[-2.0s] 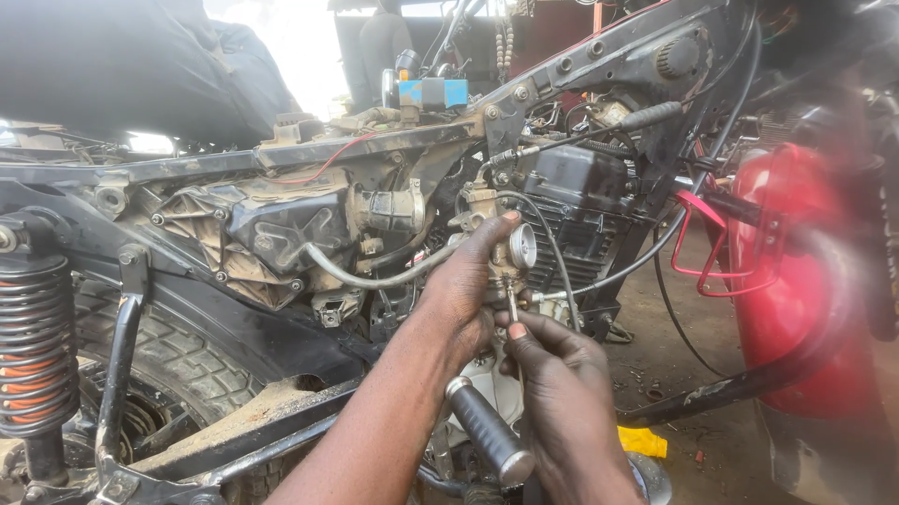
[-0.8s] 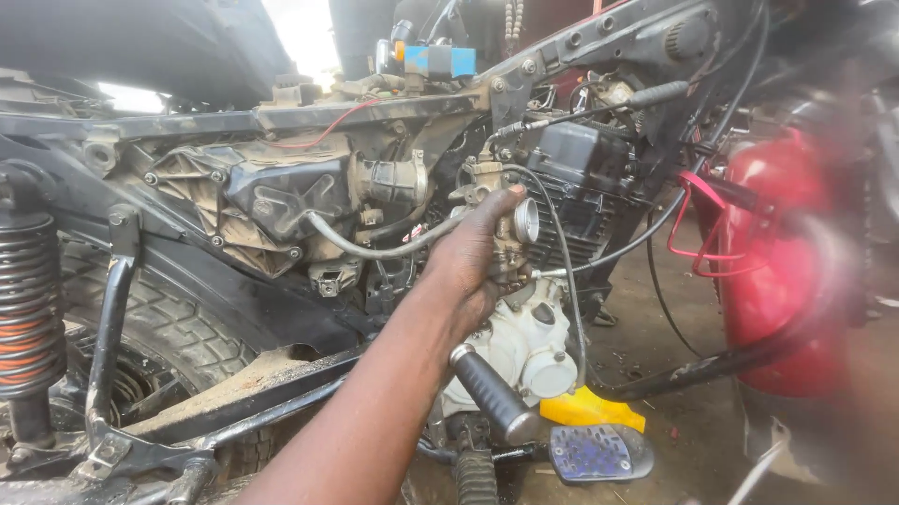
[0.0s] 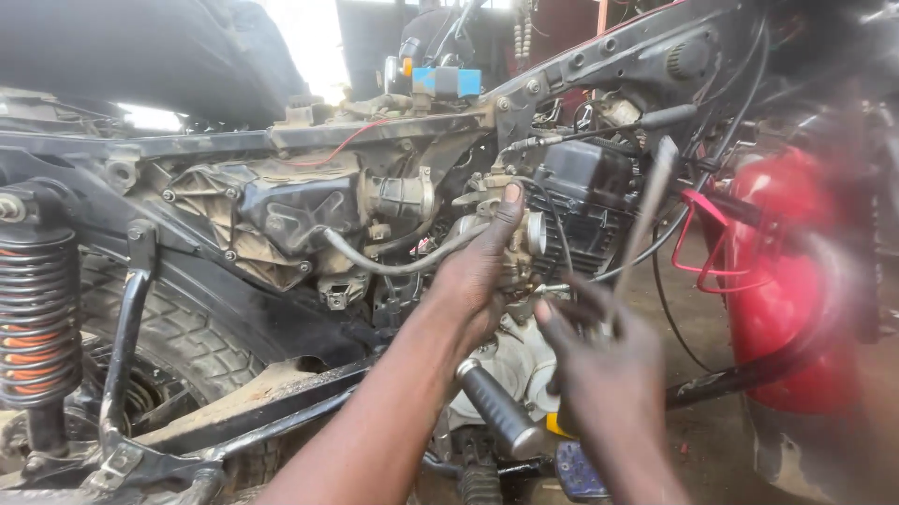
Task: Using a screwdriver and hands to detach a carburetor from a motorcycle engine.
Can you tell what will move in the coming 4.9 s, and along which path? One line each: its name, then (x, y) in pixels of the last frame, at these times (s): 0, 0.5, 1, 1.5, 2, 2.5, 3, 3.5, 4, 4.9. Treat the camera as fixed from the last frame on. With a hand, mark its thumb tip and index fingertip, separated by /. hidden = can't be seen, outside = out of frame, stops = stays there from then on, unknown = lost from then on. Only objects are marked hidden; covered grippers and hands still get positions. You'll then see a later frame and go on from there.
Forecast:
metal carburetor with grey hose: (514, 238) (538, 250) (525, 266) (523, 266) (524, 266) (526, 270) (525, 271) (530, 270) (526, 267) (526, 260)
long screwdriver with black handle: (624, 278) (618, 278) (635, 277) (634, 328) (541, 428) (543, 422) (547, 417) (547, 407) (551, 404) (554, 414)
left hand: (518, 192)/(524, 222) (512, 314)/(523, 212) (502, 240)/(541, 253) (525, 244)/(535, 258) (536, 252)/(537, 259) (537, 253)/(524, 267) (535, 253)/(528, 265) (540, 258)/(543, 265) (538, 248)/(544, 259) (532, 248)/(543, 256)
right hand: (537, 314)/(558, 283) (525, 303)/(560, 263) (544, 315)/(562, 273) (565, 334)/(574, 354) (534, 453)/(511, 460) (542, 442)/(516, 441) (546, 440)/(521, 438) (549, 429)/(519, 443) (540, 415)/(534, 422) (551, 451)/(538, 407)

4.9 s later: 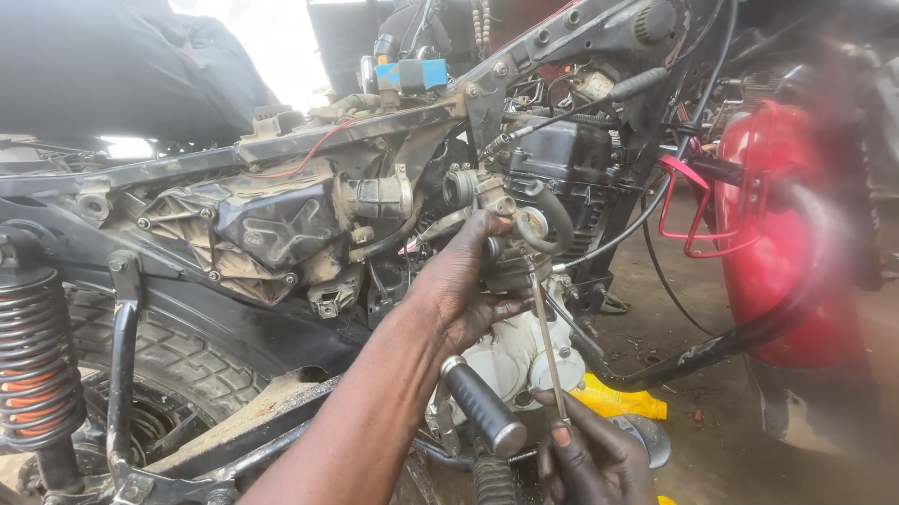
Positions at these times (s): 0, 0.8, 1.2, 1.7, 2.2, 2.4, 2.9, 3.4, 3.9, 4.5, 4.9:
metal carburetor with grey hose: (510, 244) (511, 249) (531, 250) (530, 253) (529, 264) (529, 262) (534, 269) stops
long screwdriver with black handle: (558, 393) (547, 394) (558, 409) (574, 400) (551, 424) (566, 412) (573, 428) (546, 420) (560, 424) (575, 434) (554, 423)
left hand: (514, 231)/(527, 238) (516, 230)/(529, 245) (539, 234)/(536, 250) (536, 244)/(540, 242) (539, 250)/(539, 252) (538, 250)/(542, 250) (540, 256)/(548, 257) stops
right hand: (557, 429)/(542, 388) (539, 454)/(561, 398) (539, 432)/(529, 429) (551, 409)/(558, 407) (540, 399)/(548, 400) (541, 387)/(565, 396) (548, 388)/(568, 390) (545, 371)/(537, 367) (540, 337)/(535, 377) (547, 345)/(565, 351) (560, 334)/(542, 352)

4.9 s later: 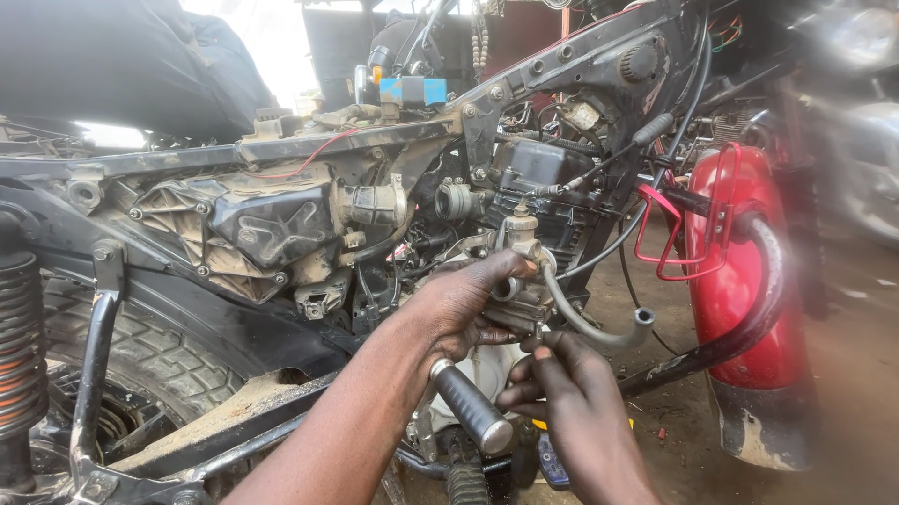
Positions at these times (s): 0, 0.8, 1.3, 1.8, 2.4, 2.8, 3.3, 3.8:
long screwdriver with black handle: (531, 429) (529, 418) (521, 424) (519, 416) stops
left hand: (529, 271)/(533, 272) (524, 266)/(526, 271) (523, 268)/(529, 271) (519, 269)/(522, 271) (521, 262)/(522, 268) (521, 267)/(520, 271) (519, 265)/(523, 269) (524, 268)/(506, 274)
right hand: (540, 344)/(523, 361) (531, 341)/(513, 348) (527, 322)/(547, 339) (531, 337)/(535, 325) (530, 329)/(537, 332) (528, 323)/(534, 331) (523, 331)/(536, 325) (521, 318)/(527, 316)

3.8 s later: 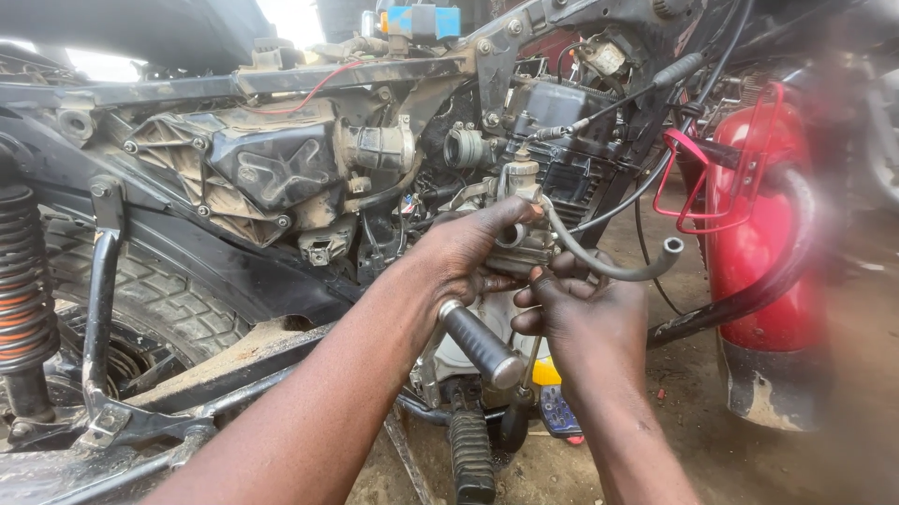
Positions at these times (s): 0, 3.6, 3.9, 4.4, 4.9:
metal carburetor with grey hose: (521, 230) (531, 232) (532, 228) (561, 214) (548, 233)
long screwdriver with black handle: (530, 368) (556, 399) (611, 253) (672, 222) (653, 237)
left hand: (543, 216)/(521, 224) (551, 214)/(557, 222) (563, 195)/(559, 226) (539, 217)/(542, 217) (535, 167)/(564, 205)
right hand: (537, 269)/(543, 267) (547, 412)/(534, 454) (533, 276)/(566, 245) (582, 247)/(598, 226) (576, 266)/(582, 236)

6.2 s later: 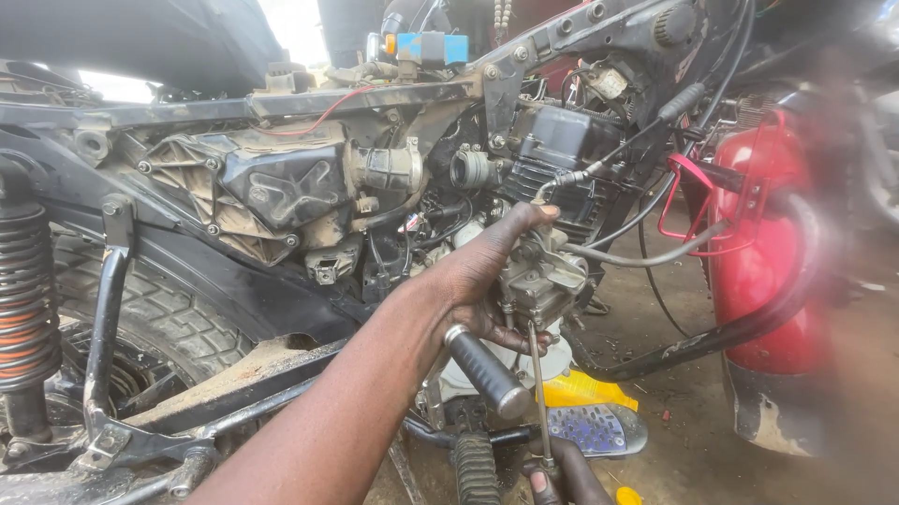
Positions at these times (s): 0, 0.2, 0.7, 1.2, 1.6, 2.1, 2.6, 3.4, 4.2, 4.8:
long screwdriver with black handle: (544, 428) (545, 429) (553, 430) (560, 427) (558, 425) (557, 426) (548, 438) (540, 441) stops
left hand: (557, 216)/(559, 261) (551, 210)/(557, 258) (554, 214)/(560, 262) (555, 213)/(558, 251) (559, 216)/(567, 267) (556, 211)/(559, 253) (558, 216)/(564, 263) (559, 224)/(554, 257) (560, 234)/(562, 280) (557, 246)/(549, 266)
right hand: (535, 468)/(526, 447) (537, 470)/(527, 451) (539, 464)/(531, 445) (552, 463)/(545, 440) (553, 466)/(547, 440) (547, 464)/(542, 441) (524, 486)/(540, 458) (525, 459)/(537, 477) (515, 400)/(545, 420) (521, 387)/(528, 401)

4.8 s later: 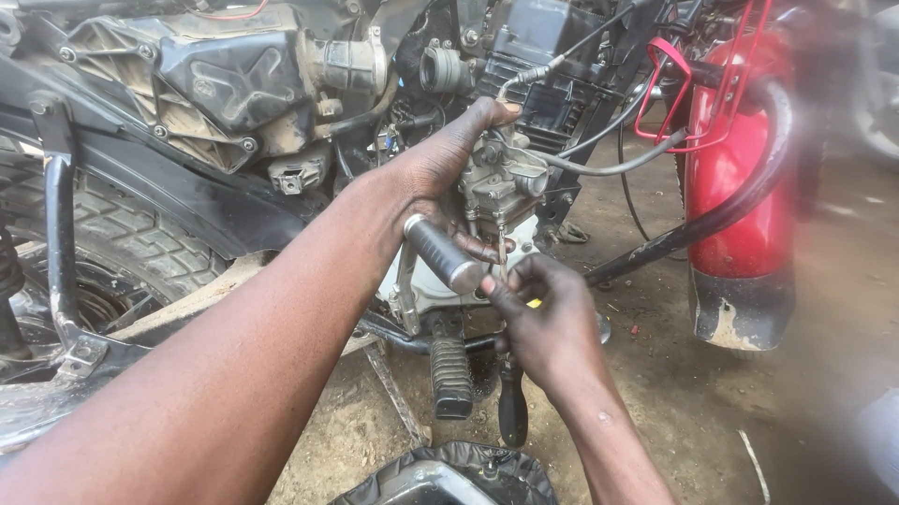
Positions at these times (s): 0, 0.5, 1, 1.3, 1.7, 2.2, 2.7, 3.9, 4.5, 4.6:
long screwdriver with black handle: (506, 337) (514, 323) (494, 318) (511, 329) (502, 329) (513, 331) (510, 333) (512, 325) stops
left hand: (521, 128)/(518, 161) (513, 116)/(516, 154) (517, 119)/(515, 160) (521, 112)/(523, 174) stops
right hand: (488, 284)/(496, 297) (506, 288)/(497, 289) (489, 271)/(488, 277) (513, 262)/(499, 276) (504, 289)/(487, 312) (506, 294)/(489, 319) (505, 294)/(488, 318) (489, 271)/(499, 286) (491, 273)/(507, 287) (490, 266)/(509, 277)

